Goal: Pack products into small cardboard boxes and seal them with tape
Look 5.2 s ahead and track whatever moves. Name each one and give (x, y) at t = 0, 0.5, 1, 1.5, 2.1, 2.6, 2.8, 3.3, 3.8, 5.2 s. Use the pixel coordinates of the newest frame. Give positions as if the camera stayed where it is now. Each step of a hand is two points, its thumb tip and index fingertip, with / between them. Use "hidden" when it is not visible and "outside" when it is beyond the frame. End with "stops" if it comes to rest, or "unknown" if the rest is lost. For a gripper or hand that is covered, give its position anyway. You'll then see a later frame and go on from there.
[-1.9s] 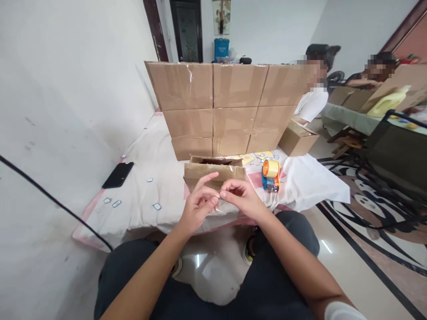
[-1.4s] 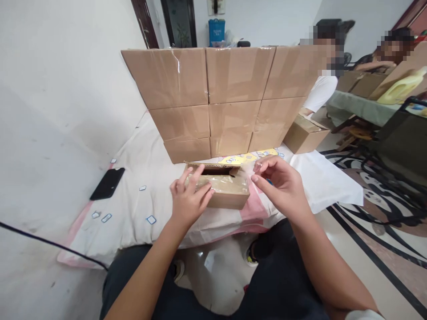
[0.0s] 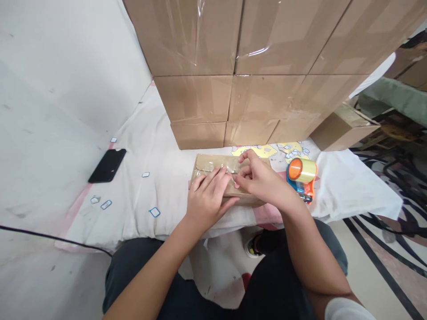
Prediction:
small cardboard box: (230, 179) (229, 179) (231, 178) (232, 179) (233, 181) (233, 180) (233, 183) (242, 188) stops
small white label sticker: hidden hidden hidden hidden hidden hidden hidden (316, 156) (337, 141) (339, 128)
left hand: (239, 196)/(232, 175) (239, 195)/(227, 169) (239, 197)/(228, 176) (236, 195)/(233, 187) (235, 194)/(243, 192) (234, 195)/(240, 190) (234, 196)/(241, 190) (247, 189)/(253, 184) (338, 142)/(337, 137) (337, 123)/(338, 124)
right hand: (238, 178)/(239, 166) (241, 169)/(242, 164) (238, 170)/(237, 161) (247, 164)/(255, 154) (315, 147)/(311, 146) (296, 149)/(295, 149) (302, 146)/(302, 146) (319, 147)/(314, 150) (340, 140)/(332, 144) (305, 159)/(301, 156)

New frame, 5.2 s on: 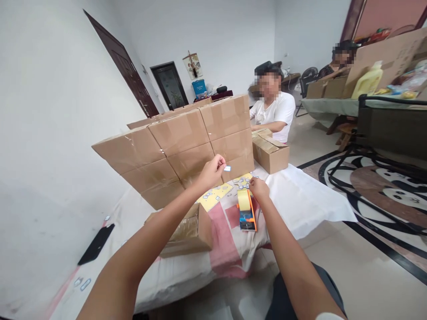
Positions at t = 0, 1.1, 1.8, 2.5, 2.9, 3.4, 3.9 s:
small cardboard box: (183, 231) (183, 231) (180, 226) (175, 235) (173, 237) (172, 237) (202, 209)
small white label sticker: (227, 168) (219, 179) (206, 225) (199, 245) (199, 247) (197, 250) (229, 229)
left hand: (224, 166)/(224, 166) (214, 173)/(212, 171) (156, 211)/(154, 212) (155, 211)/(158, 211) (155, 210)/(159, 211) (151, 211)/(153, 210) (178, 176)/(180, 180)
right hand: (252, 186)/(249, 184) (218, 180)/(219, 183) (206, 226)/(206, 228) (199, 246)/(196, 230) (197, 254)/(199, 232) (194, 254)/(192, 230) (225, 232)/(225, 196)

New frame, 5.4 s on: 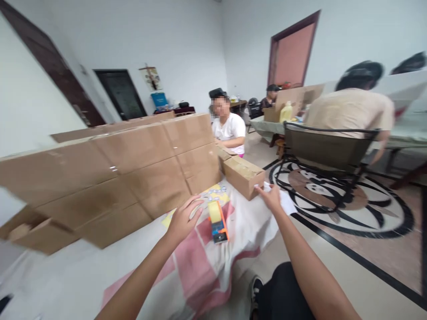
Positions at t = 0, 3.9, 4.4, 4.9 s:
small cardboard box: (244, 175) hidden hidden (208, 159)
small cardboard box: (37, 231) (67, 310) (74, 318) (77, 308)
left hand: (200, 208)/(204, 204) outside outside outside/(33, 293)
right hand: (256, 187)/(267, 185) (134, 302)/(129, 252) (127, 311)/(126, 254) (128, 311)/(131, 250)

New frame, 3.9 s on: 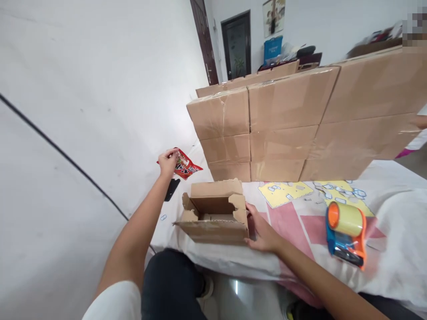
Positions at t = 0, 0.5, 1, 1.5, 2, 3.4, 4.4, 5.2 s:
small cardboard box: (213, 215) (213, 224) (215, 221) (224, 215) (236, 225) (254, 216) stops
red snack packet: (185, 164) (206, 202) (257, 211) stops
left hand: (170, 149)/(171, 147) (176, 179)/(174, 178) (203, 212)/(203, 195) (202, 207)/(205, 201) (218, 215)/(218, 214) (214, 248)/(228, 203) (231, 244)/(240, 222) (229, 204)/(222, 182)
right hand: (244, 242)/(245, 204) (239, 243)/(243, 204) (240, 243)/(246, 203) (249, 246)/(257, 202) (267, 252)/(272, 204) (296, 238)/(298, 203) (282, 206)/(282, 193) (287, 207)/(289, 187)

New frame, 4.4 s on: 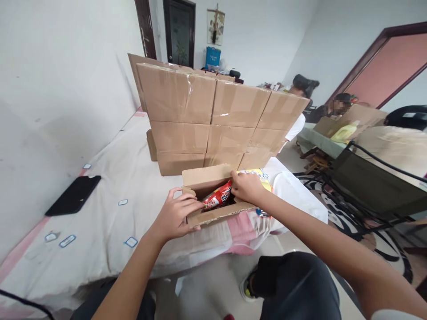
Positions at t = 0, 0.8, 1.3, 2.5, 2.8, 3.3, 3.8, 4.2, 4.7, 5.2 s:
orange and blue tape dispenser: (264, 202) (264, 202) (264, 202) (259, 226) (271, 225) (287, 204) (300, 228) (316, 256) (260, 198) (260, 192)
strip of clear tape: hidden hidden hidden hidden hidden (286, 247) (265, 244) (253, 237) (234, 227) (234, 212)
left hand: (203, 230)/(205, 208) (190, 194)/(181, 173) (192, 195)/(197, 189) (272, 240)/(264, 233) (275, 237)/(272, 245) (286, 257)/(283, 267) (269, 255)/(272, 264) (238, 238)/(241, 238) (237, 212)/(237, 226) (235, 208)/(232, 225)
right hand: (235, 188)/(233, 178) (240, 188)/(239, 172) (257, 186)/(252, 181) (284, 221)/(270, 214) (297, 220)/(287, 231) (316, 199)/(304, 213) unknown

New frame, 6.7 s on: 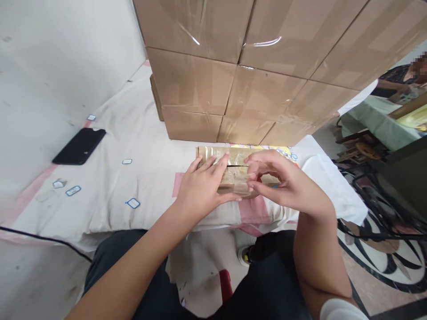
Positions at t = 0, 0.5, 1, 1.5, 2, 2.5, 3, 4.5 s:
strip of clear tape: (244, 176) (239, 170) (238, 167) (236, 169) (234, 165) stops
left hand: (238, 196)/(229, 155) (232, 186)/(227, 156) (233, 184)/(231, 156) (235, 187)/(237, 174) (232, 189)/(242, 188) (223, 185)/(234, 182) (216, 181)/(226, 177) (244, 205)/(256, 204)
right hand: (252, 184)/(242, 161) (246, 176)/(238, 157) (244, 146)/(238, 148) (234, 153)/(235, 154) (237, 150)/(237, 159) (251, 179)/(250, 154) (303, 176)/(305, 158) (328, 174)/(324, 175)

